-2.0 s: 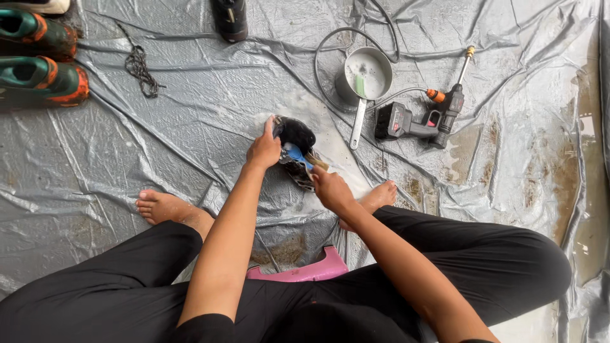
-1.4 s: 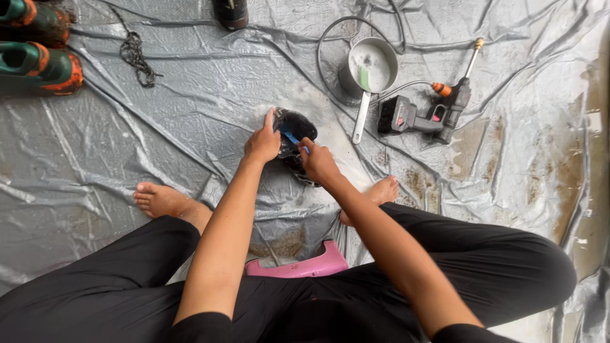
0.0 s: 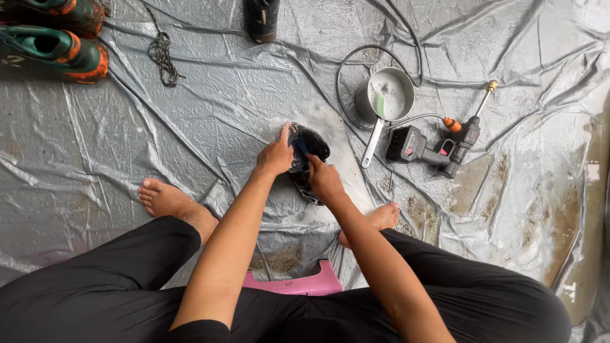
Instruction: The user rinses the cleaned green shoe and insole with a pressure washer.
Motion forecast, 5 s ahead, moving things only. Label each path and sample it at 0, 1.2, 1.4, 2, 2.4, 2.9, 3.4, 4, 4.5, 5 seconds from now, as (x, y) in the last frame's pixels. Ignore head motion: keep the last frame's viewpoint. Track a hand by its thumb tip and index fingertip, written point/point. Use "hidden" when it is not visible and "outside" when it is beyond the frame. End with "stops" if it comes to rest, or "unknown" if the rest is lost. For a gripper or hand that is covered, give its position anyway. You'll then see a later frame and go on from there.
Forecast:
blue brush: (306, 154) (305, 154) (310, 167) (305, 162) (310, 169) (307, 159) (305, 153) (307, 165) (306, 159) (309, 169)
right hand: (310, 163)/(306, 157) (312, 162)/(308, 160) (318, 181)/(313, 176) (313, 177)/(307, 168) (319, 186)/(319, 180) (314, 173)/(313, 167) (308, 160)/(302, 152) (312, 181)/(309, 175) (308, 166)/(304, 159) (314, 182)/(309, 175)

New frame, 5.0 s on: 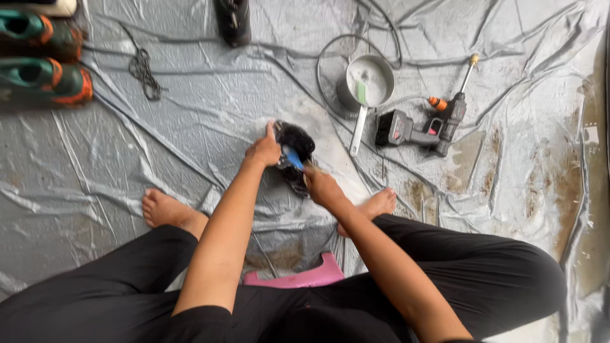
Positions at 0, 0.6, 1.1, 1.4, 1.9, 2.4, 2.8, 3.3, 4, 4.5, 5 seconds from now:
black shoe: (295, 156) (292, 154) (292, 154) (294, 155) (283, 161) (296, 164) (290, 159) (286, 158) (285, 153) (284, 151) (279, 153)
blue brush: (298, 164) (294, 149) (300, 159) (294, 149) (298, 168) (394, 84) (375, 101) (321, 173) (309, 170) (304, 169) (305, 175)
left hand: (278, 143)/(270, 123) (274, 142)/(268, 123) (275, 142)/(267, 123) (276, 143)/(268, 124) (259, 149)/(244, 139) (270, 173)/(287, 126) (304, 173)/(310, 184) (307, 175)/(304, 164) (313, 180)/(306, 175) (311, 174)/(307, 175) (313, 181)/(308, 180)
right hand: (304, 176)/(299, 170) (299, 159)/(294, 153) (306, 173)/(301, 169) (297, 159)/(293, 155) (308, 174)/(302, 174) (396, 100)/(398, 91) (381, 104)/(382, 109) (345, 183)/(341, 179) (321, 170)/(318, 166) (311, 175)/(312, 170) (324, 177)/(323, 176)

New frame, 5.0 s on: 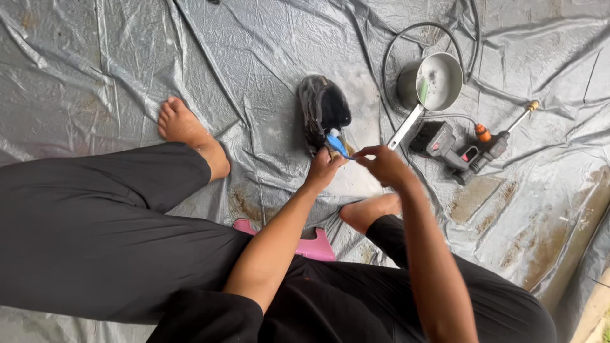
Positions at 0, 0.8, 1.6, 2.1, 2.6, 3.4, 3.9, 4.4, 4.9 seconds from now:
black shoe: (323, 116) (322, 117) (324, 117) (325, 118) (317, 107) (316, 104) stops
blue brush: (342, 150) (343, 145) (340, 141) (342, 156) (331, 132) (340, 140) (336, 124) (341, 131) (332, 123)
left hand: (345, 158)/(339, 155) (345, 151)/(341, 147) (342, 157)/(339, 147) (323, 135)/(329, 133) (318, 119)/(325, 121) (314, 122)/(318, 122) stops
right hand: (361, 159)/(359, 158) (359, 158)/(358, 156) (352, 152)/(349, 147) (351, 172)/(346, 168) (337, 147)/(333, 141) (352, 151)/(348, 149) (347, 145)/(343, 138) (353, 142)/(347, 140) (341, 139)/(336, 135)

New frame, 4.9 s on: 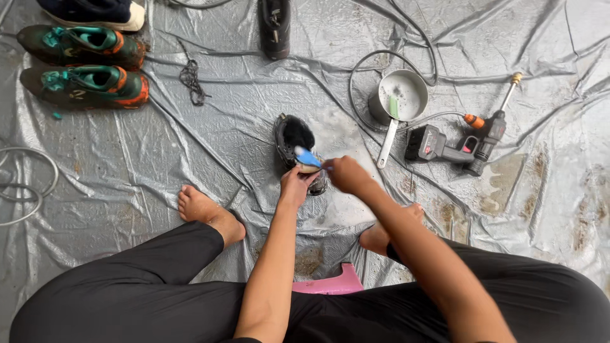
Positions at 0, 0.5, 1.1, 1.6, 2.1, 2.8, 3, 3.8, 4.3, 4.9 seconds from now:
blue brush: (315, 162) (323, 179) (305, 169) (329, 170) (315, 165) (364, 145) (421, 101) (314, 178) (303, 189) (286, 197)
left hand: (304, 164)/(309, 162) (301, 161)/(306, 161) (300, 163)/(303, 162) (306, 163)/(305, 160) (309, 165)/(301, 163) (314, 161)/(313, 161) (317, 173)/(314, 170) (315, 166)/(313, 161) (308, 162)/(306, 157) (317, 167)/(315, 162)
right hand: (327, 173)/(323, 171) (339, 187)/(333, 184) (317, 181)/(313, 176) (332, 182)/(327, 180) (318, 179)/(315, 174) (393, 155)/(383, 150) (430, 119)/(430, 112) (357, 183)/(350, 186) (348, 183)/(345, 190) (325, 184)/(321, 194)

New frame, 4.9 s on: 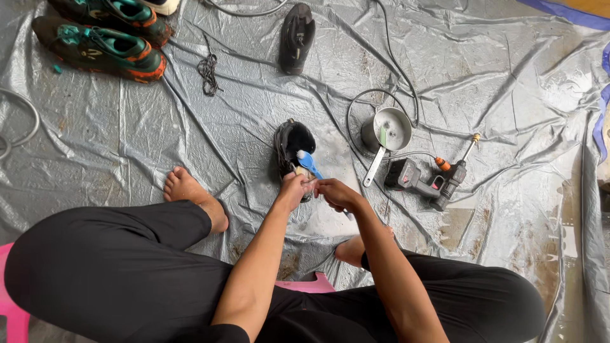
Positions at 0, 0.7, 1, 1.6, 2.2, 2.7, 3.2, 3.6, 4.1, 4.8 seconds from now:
black shoe: (296, 156) (293, 157) (296, 161) (285, 156) (298, 168) (302, 170) (303, 163) (303, 162) (305, 164) (308, 164)
blue brush: (314, 171) (374, 155) (420, 140) (407, 155) (392, 150) stops
light green brush: (383, 136) (383, 136) (383, 136) (379, 132) (386, 137) (377, 130) (303, 166) (295, 179) (306, 164) (301, 175)
left hand: (308, 178)/(306, 173) (300, 150)/(297, 152) (300, 151)/(297, 141) (293, 152)/(286, 162) (325, 180)/(309, 196) (305, 183)/(307, 190) (289, 157)/(300, 171) (281, 163)/(303, 174) (291, 164)/(308, 176) (298, 178)/(310, 180)
right hand: (320, 188)/(315, 197) (365, 169)/(354, 165) (400, 157)/(403, 149) (373, 136)/(380, 137) (389, 146)/(395, 145) (381, 133)/(380, 130) (307, 172)/(311, 165) (299, 181)/(306, 178) (311, 167)/(317, 169) (311, 176)/(316, 183)

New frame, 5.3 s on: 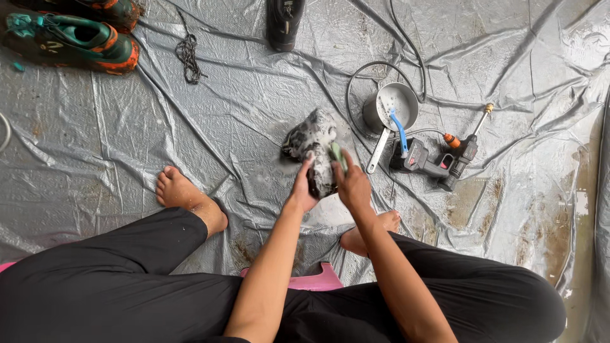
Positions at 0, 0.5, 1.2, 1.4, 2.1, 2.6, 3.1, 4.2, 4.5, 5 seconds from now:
black shoe: (315, 151) (298, 156) (300, 161) (303, 162) (304, 159) (302, 155) (303, 153) (306, 152) (305, 150) (310, 157)
light green brush: (338, 156) (318, 162) (324, 167) (334, 164) (333, 158) (329, 160) (310, 176) (332, 170) (328, 174) (342, 168)
left hand: (310, 156)/(330, 162) (293, 163)/(307, 159) (305, 171)/(315, 167) (301, 170)/(316, 168) (295, 166)/(323, 169) (294, 167)/(315, 162) (296, 170)/(315, 167) (292, 161)/(315, 155) (296, 165)/(319, 161) (298, 160)/(322, 155)
right hand: (335, 162)/(340, 156) (332, 171)/(333, 161) (321, 171)/(324, 162) (324, 171)/(326, 161) (330, 166)/(331, 155) (329, 170)/(331, 156) (310, 188)/(311, 171) (333, 183)/(336, 164) (325, 188)/(323, 175) (341, 180)/(343, 163)

